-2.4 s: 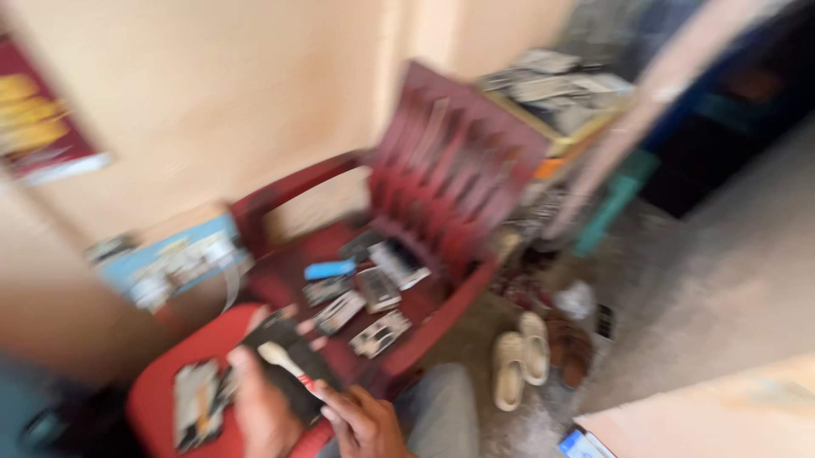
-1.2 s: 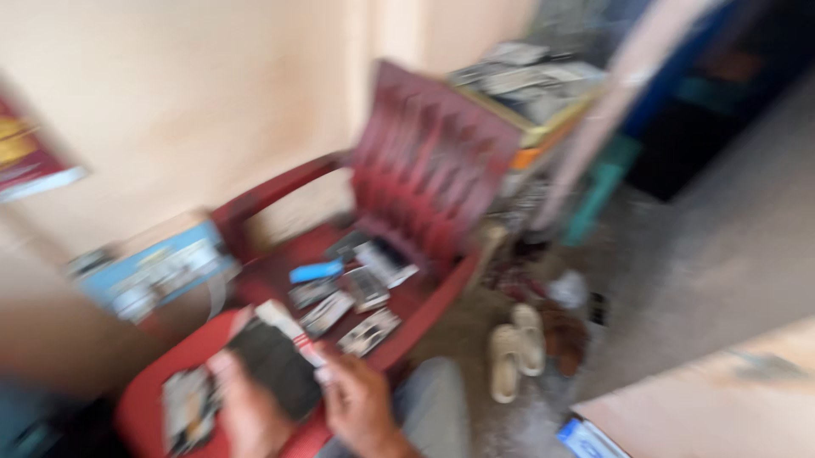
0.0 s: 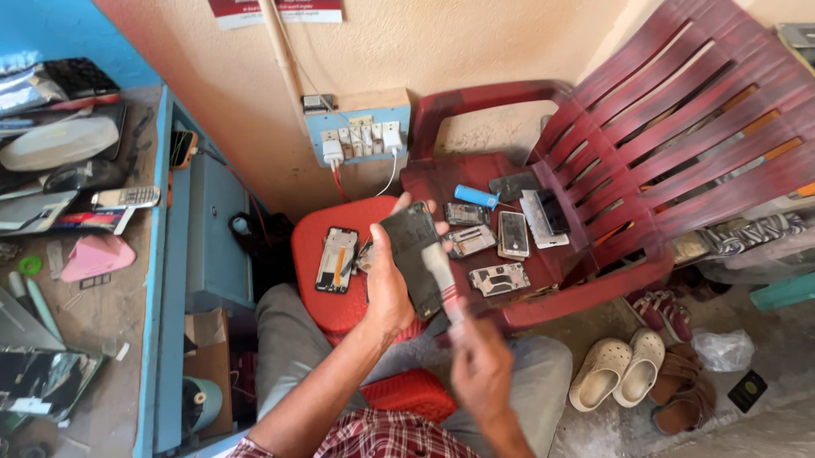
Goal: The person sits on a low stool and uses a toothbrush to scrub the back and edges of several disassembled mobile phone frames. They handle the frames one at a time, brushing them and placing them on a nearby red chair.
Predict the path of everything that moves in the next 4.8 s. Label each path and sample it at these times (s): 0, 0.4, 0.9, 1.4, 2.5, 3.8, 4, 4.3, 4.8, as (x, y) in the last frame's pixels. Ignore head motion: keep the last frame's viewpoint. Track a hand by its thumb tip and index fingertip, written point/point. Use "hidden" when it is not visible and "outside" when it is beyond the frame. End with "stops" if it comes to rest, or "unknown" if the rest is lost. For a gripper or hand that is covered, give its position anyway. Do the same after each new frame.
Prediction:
red and white toothbrush: (448, 293) (449, 318) (439, 332) (449, 283) (443, 260) (410, 287) (419, 344) stops
black phone display panel: (415, 258) (411, 259) (401, 253) (412, 264) (417, 282) (417, 275) (395, 263) (395, 260) (390, 258)
left hand: (370, 227)/(406, 197) (365, 229)/(401, 196) (352, 226)/(386, 191) (362, 233)/(398, 202) (377, 247)/(407, 218) (369, 240)/(396, 210) (350, 232)/(375, 202) (343, 226)/(370, 195) (336, 225)/(363, 193)
right hand: (457, 331)/(457, 301) (458, 352)/(455, 323) (452, 360)/(452, 334) (465, 323)/(464, 295) (449, 310)/(451, 281) (428, 332)/(423, 303) (438, 373)/(434, 345) (450, 369)/(449, 339) (444, 367)/(441, 339)

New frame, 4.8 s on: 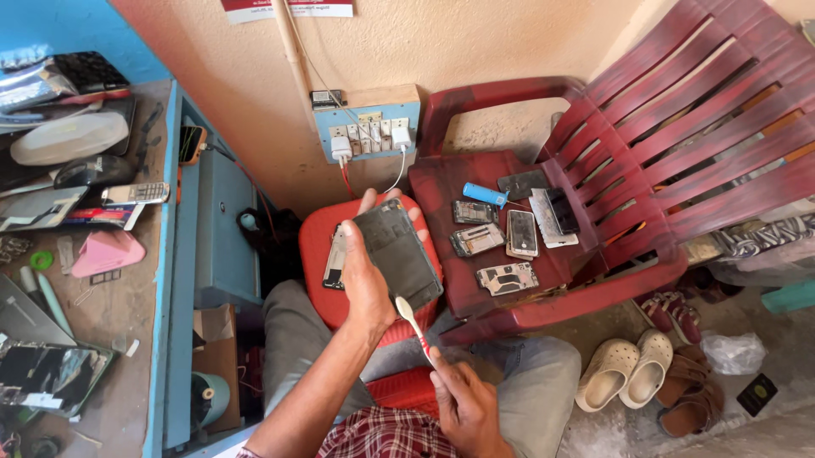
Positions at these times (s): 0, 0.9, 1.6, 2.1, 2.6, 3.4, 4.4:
red and white toothbrush: (423, 341) (437, 257) (445, 304) (434, 273) (418, 281) (406, 281) (442, 312)
black phone display panel: (397, 257) (407, 265) (402, 267) (419, 280) (419, 278) (411, 272) (389, 259)
left hand: (342, 223)/(370, 190) (358, 233)/(384, 199) (357, 236)/(383, 204) (382, 250)/(407, 219) (377, 248)/(402, 217) (364, 241)/(392, 209) (334, 228)/(362, 193)
right hand: (450, 366)/(447, 338) (454, 301)/(452, 273) (458, 339)/(457, 312) (452, 313)/(455, 281) (440, 318)/(442, 287) (426, 319)/(423, 289) (453, 354)/(447, 327)

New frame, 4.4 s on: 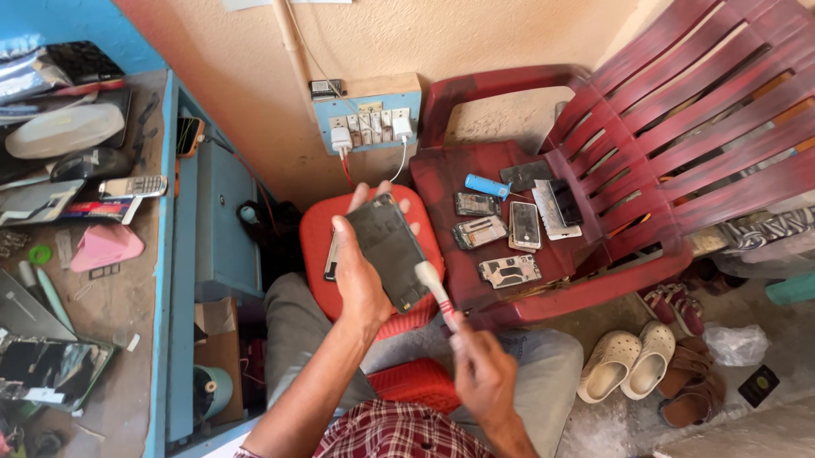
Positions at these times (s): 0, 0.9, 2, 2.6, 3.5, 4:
red and white toothbrush: (444, 305) (429, 257) (423, 328) (433, 254) (461, 243) (478, 258)
black phone display panel: (391, 252) (410, 266) (399, 250) (315, 283) (375, 287) (390, 267)
silver-white phone frame: hidden hidden hidden (398, 258) (419, 246) (433, 253)
left hand: (334, 220)/(363, 185) (364, 238)/(390, 201) (347, 221)/(371, 186) (270, 251)/(289, 233) (367, 264)/(366, 260) (392, 243)/(378, 231)
right hand: (456, 347)/(450, 321) (442, 302)/(440, 271) (447, 356)/(447, 332) (441, 271)/(443, 257) (448, 255)/(450, 266) (467, 269)/(470, 284)

